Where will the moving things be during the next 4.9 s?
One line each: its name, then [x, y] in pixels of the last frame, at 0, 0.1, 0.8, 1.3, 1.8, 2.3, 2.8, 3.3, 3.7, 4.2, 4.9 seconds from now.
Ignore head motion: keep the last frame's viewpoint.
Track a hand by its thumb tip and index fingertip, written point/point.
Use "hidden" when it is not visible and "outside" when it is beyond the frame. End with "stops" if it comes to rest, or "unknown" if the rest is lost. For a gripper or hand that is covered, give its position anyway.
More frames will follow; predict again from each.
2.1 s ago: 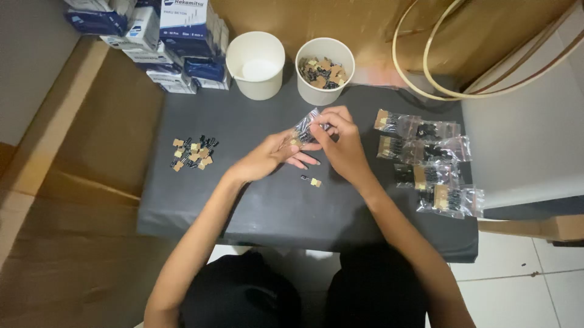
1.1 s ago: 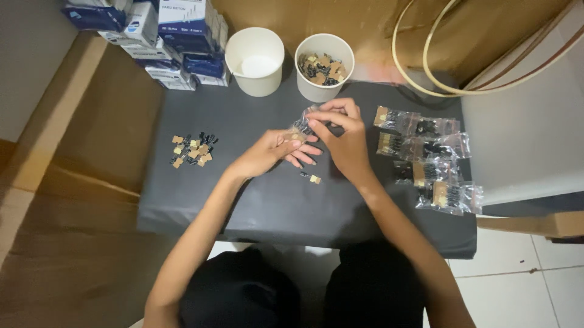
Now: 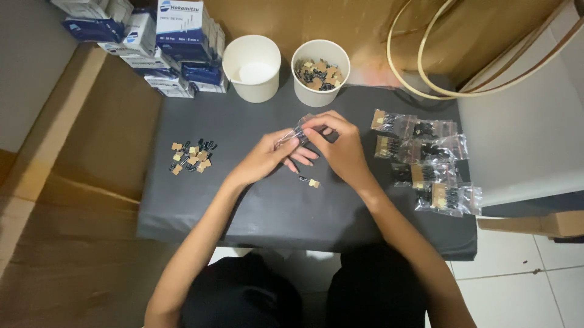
small clear zip bag of components: [295, 135] [294, 135] [296, 141] [288, 140] [277, 130] [282, 131] [285, 133] [290, 143] [290, 145] stops
black components on tan tape: [311, 182] [311, 182] [311, 182] [311, 182] [309, 180] [308, 157] [307, 130] [314, 124] [296, 133] hidden hidden
left hand: [296, 139]/[309, 133] [298, 142]/[308, 137] [293, 136]/[308, 145] [280, 127]/[307, 134] [263, 115]/[293, 118] [273, 120]/[295, 116] [274, 120]/[300, 120] [282, 130]/[308, 134] [282, 130]/[306, 139] [281, 130]/[302, 147] [293, 125]/[307, 140]
right hand: [305, 133]/[302, 126] [303, 135]/[299, 130] [302, 134]/[299, 133] [308, 128]/[306, 120] [311, 190]/[312, 178] [301, 174]/[301, 164] [315, 128]/[320, 122] [316, 122]/[330, 113] [300, 136]/[305, 128] [297, 141]/[296, 134] [294, 147]/[289, 129]

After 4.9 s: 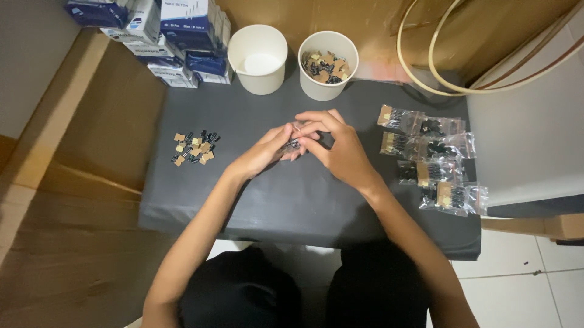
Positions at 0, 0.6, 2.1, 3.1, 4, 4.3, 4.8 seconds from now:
small clear zip bag of components: [293, 141] [297, 138] [308, 125] [312, 122] [308, 120] [300, 128] [305, 125]
left hand: [300, 118]/[313, 134] [290, 120]/[309, 136] [294, 127]/[310, 113] [297, 128]/[307, 127] [296, 128]/[304, 120] [305, 142]/[306, 126] [302, 131]/[303, 124]
right hand: [301, 141]/[296, 122] [304, 140]/[299, 115] [318, 122]/[319, 103] [320, 116]/[333, 96] [323, 118]/[333, 90] [307, 132]/[311, 101] [310, 130]/[313, 122]

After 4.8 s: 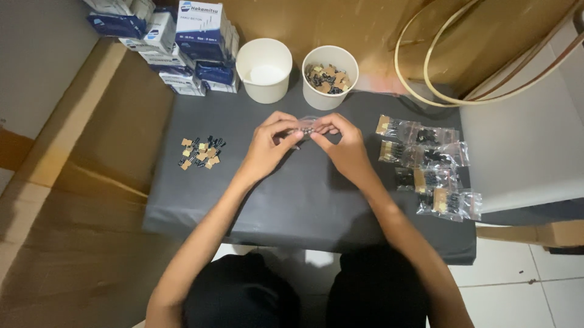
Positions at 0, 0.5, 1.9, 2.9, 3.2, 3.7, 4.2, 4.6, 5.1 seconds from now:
small clear zip bag of components: [306, 130] [306, 134] [309, 135] [306, 136] [320, 116] [327, 133] [325, 138] [327, 141] [340, 138]
left hand: [303, 136]/[304, 130] [298, 134]/[302, 132] [304, 137]/[302, 134] [302, 137]/[301, 133] [311, 105]/[314, 103] [323, 129]/[324, 127] [323, 138]/[320, 138] [323, 143]/[323, 140] [340, 136]/[338, 125]
right hand: [311, 136]/[314, 128] [308, 141]/[310, 129] [310, 131]/[309, 127] [308, 125]/[309, 121] [322, 100]/[325, 96] [331, 123]/[334, 118] [335, 139]/[336, 135] [335, 138]/[337, 130] [346, 134]/[348, 130]

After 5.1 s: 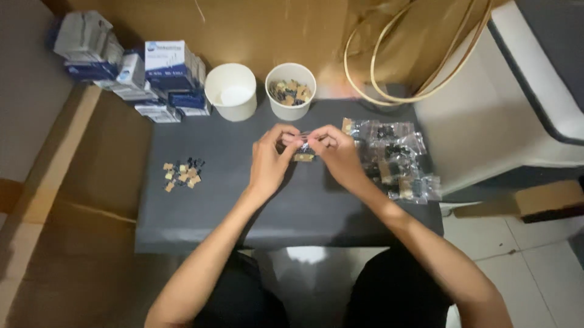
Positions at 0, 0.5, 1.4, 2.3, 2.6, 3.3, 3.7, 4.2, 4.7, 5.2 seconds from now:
small clear zip bag of components: [304, 147] [299, 149] [280, 150] [280, 147] [281, 146] [283, 144] [282, 144] [282, 146] [306, 149] [360, 175]
left hand: [301, 144]/[298, 136] [296, 141]/[298, 141] [277, 144]/[278, 143] [275, 142]/[275, 141] [276, 142]/[275, 140] [277, 140]/[275, 139] [277, 143]/[277, 141] [279, 142]/[276, 142] [299, 158]/[298, 160] [347, 187]/[352, 174]
right hand: [309, 143]/[311, 139] [304, 146]/[306, 143] [287, 143]/[288, 138] [286, 140]/[287, 137] [286, 141]/[287, 139] [286, 138]/[286, 136] [284, 141]/[284, 139] [284, 141]/[283, 138] [318, 143]/[318, 142] [369, 165]/[375, 162]

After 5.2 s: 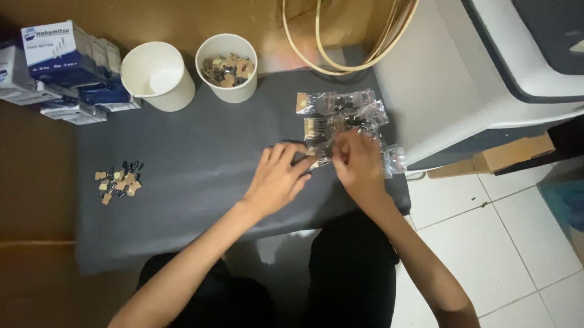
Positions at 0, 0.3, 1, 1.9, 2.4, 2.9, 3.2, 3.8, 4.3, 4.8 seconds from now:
black components on tan tape: hidden hidden hidden [154, 169] [154, 170] [154, 168] [161, 161] [243, 160] [253, 161] [253, 161]
left hand: [309, 176]/[313, 161] [308, 175]/[312, 158] [155, 154]/[160, 156] [128, 177]/[126, 172] [130, 176]/[127, 173] [128, 170]/[128, 171] [125, 161]/[111, 156] [218, 164]/[225, 161] [231, 165]/[233, 160] [141, 159]/[141, 157]
right hand: [332, 147]/[337, 143] [328, 154]/[338, 155] [191, 169]/[185, 159] [146, 174]/[139, 165] [143, 173]/[145, 168] [139, 171]/[138, 169] [154, 166]/[149, 163] [242, 162]/[240, 157] [254, 166]/[251, 157] [221, 168]/[217, 157]

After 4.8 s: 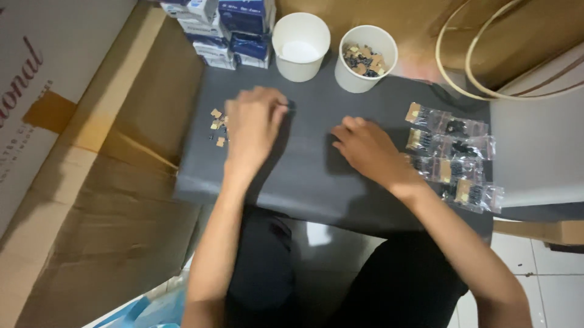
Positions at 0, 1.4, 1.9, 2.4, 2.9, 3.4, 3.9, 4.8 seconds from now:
black components on tan tape: hidden [309, 123] [358, 138] [352, 140] stops
black components on tan tape: hidden hidden hidden [340, 144] [339, 143] [316, 132] hidden hidden
left hand: [284, 109]/[285, 108] [290, 126]/[289, 130] [348, 133]/[346, 133] [337, 139]/[330, 136] [333, 143]/[331, 142] [310, 136]/[309, 136] [228, 116]/[222, 119] [270, 122]/[262, 128]
right hand: [335, 145]/[336, 133] [316, 123]/[317, 122] [375, 143]/[375, 138] [373, 143]/[368, 138] [371, 144]/[367, 136] [363, 129]/[358, 124] [267, 125]/[263, 114] [294, 127]/[298, 122]

